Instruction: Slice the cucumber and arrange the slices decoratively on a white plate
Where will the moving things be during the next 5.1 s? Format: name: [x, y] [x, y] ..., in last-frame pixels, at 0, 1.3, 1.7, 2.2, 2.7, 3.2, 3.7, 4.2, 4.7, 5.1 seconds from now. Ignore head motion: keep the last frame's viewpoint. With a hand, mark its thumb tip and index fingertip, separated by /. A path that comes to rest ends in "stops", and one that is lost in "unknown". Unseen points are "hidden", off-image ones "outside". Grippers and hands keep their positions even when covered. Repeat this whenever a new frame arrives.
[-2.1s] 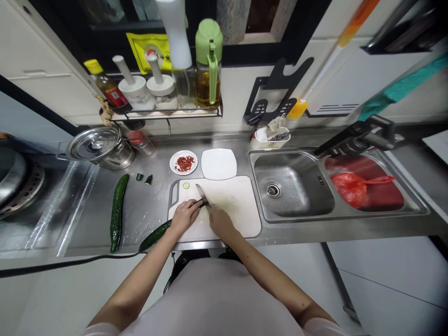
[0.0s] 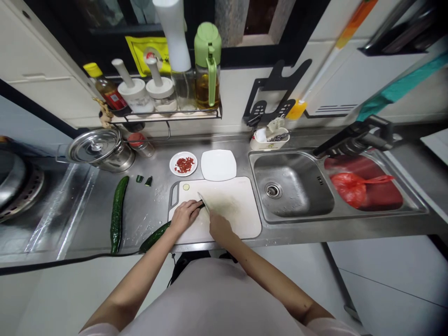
kitchen knife with black handle: [208, 208] [216, 206] [221, 213] [221, 219] [223, 217] [227, 214] [225, 210] [227, 205] [213, 205] [209, 207]
cucumber with cut end: [169, 226] [159, 245] [156, 250] [156, 250] [156, 250] [156, 250] [156, 250] [154, 239] [158, 239] [162, 241]
thin cucumber slice: hidden [211, 200] [209, 207] [206, 214] [199, 199] [192, 187] stops
left hand: [198, 208]/[202, 202] [193, 207]/[195, 200] [191, 201]/[194, 197] [207, 213]/[207, 212] [197, 199]/[198, 199] [188, 186]/[190, 181] [188, 185]/[189, 186] [189, 198]/[191, 196] [198, 208]/[201, 203] [197, 209]/[202, 203]
right hand: [214, 221]/[209, 214] [228, 215]/[223, 212] [231, 217]/[226, 211] [228, 221]/[222, 215] [231, 221]/[225, 214] [235, 218]/[230, 211] [234, 215]/[229, 208] [228, 209]/[228, 213] [217, 212]/[215, 209] [213, 213]/[211, 208]

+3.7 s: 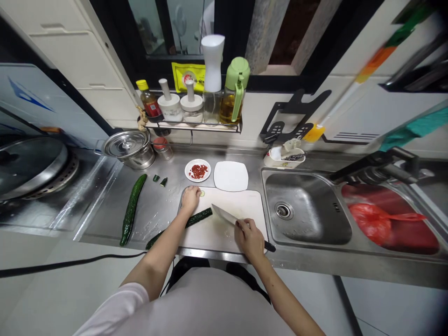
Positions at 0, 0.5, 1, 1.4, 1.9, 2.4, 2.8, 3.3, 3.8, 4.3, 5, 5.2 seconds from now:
kitchen knife with black handle: [233, 221] [236, 216] [221, 214] [218, 215] [216, 214] [215, 213] [217, 220] [215, 217] stops
cucumber with cut end: [188, 222] [175, 229] stops
left hand: [200, 192]/[200, 192] [200, 204]/[202, 202] [207, 215]/[210, 210] stops
right hand: [242, 228]/[237, 220] [236, 221]/[235, 225] [225, 222]/[223, 219] [221, 223]/[219, 217] [220, 223]/[218, 217] [220, 226]/[218, 217] [223, 234]/[220, 224] [221, 229]/[217, 222] stops

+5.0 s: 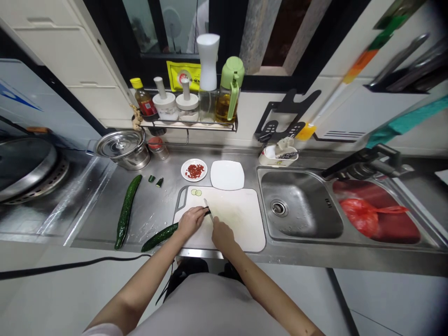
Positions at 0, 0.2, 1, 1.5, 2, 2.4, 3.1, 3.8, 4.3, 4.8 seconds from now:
kitchen knife with black handle: [211, 216] [211, 215] [212, 214] [228, 216] [228, 220] [232, 223] [237, 223] [237, 220] [233, 213] [215, 211]
thin cucumber slice: hidden hidden [210, 209] [219, 208] [216, 214] [218, 215] [203, 192] stops
left hand: [203, 214]/[209, 210] [203, 213]/[209, 210] [204, 214]/[208, 210] [196, 201]/[197, 196] [216, 212]/[216, 209] [217, 213]/[218, 213] [202, 191]/[202, 191] [199, 194]/[198, 191] [202, 205]/[203, 203] [206, 213]/[208, 210]
right hand: [218, 229]/[214, 221] [218, 228]/[214, 221] [219, 226]/[216, 222] [236, 222]/[231, 216] [236, 226]/[230, 218] [239, 229]/[233, 220] [245, 230]/[240, 221] [244, 228]/[239, 219] [234, 219]/[231, 221] [219, 218]/[218, 215]

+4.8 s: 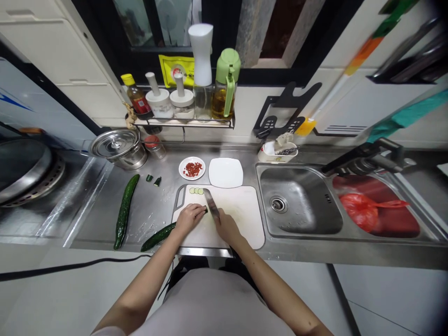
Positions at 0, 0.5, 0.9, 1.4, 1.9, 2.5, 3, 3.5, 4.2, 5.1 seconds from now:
kitchen knife with black handle: [214, 210] [211, 209] [211, 209] [212, 216] [212, 218] [211, 217] [210, 216] [210, 215] [213, 215] [228, 219]
right hand: [218, 217]/[217, 213] [215, 219]/[214, 213] [216, 220]/[214, 213] [218, 228]/[215, 219] [219, 231]/[215, 221] [218, 228]/[213, 218] [217, 229]/[212, 221] [215, 228]/[211, 221] [220, 225]/[218, 222] [237, 224]/[226, 213]

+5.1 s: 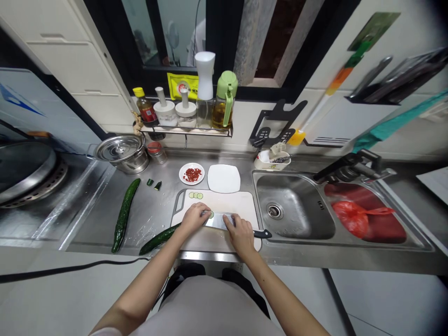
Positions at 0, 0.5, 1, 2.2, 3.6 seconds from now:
thin cucumber slice: [211, 214] [204, 199] [204, 196] stops
left hand: [210, 212]/[211, 212] [201, 200]/[203, 199] [200, 194]/[202, 195] [201, 198]/[201, 193] [200, 216]/[202, 213]
right hand: [234, 227]/[224, 216] [241, 231]/[233, 220] [240, 229]/[234, 220] [238, 228]/[234, 221] [234, 226]/[234, 226]

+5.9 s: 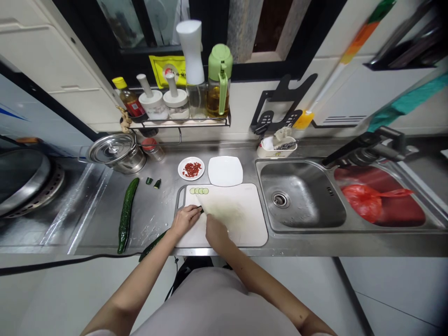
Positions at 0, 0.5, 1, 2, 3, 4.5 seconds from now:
kitchen knife with black handle: [204, 211] [203, 210] [203, 209] [204, 209] [204, 209] [224, 219]
right hand: [212, 226]/[207, 218] [210, 225]/[206, 219] [210, 224]/[206, 219] [212, 224]/[207, 217] [212, 223]/[207, 217] [235, 222]/[225, 212]

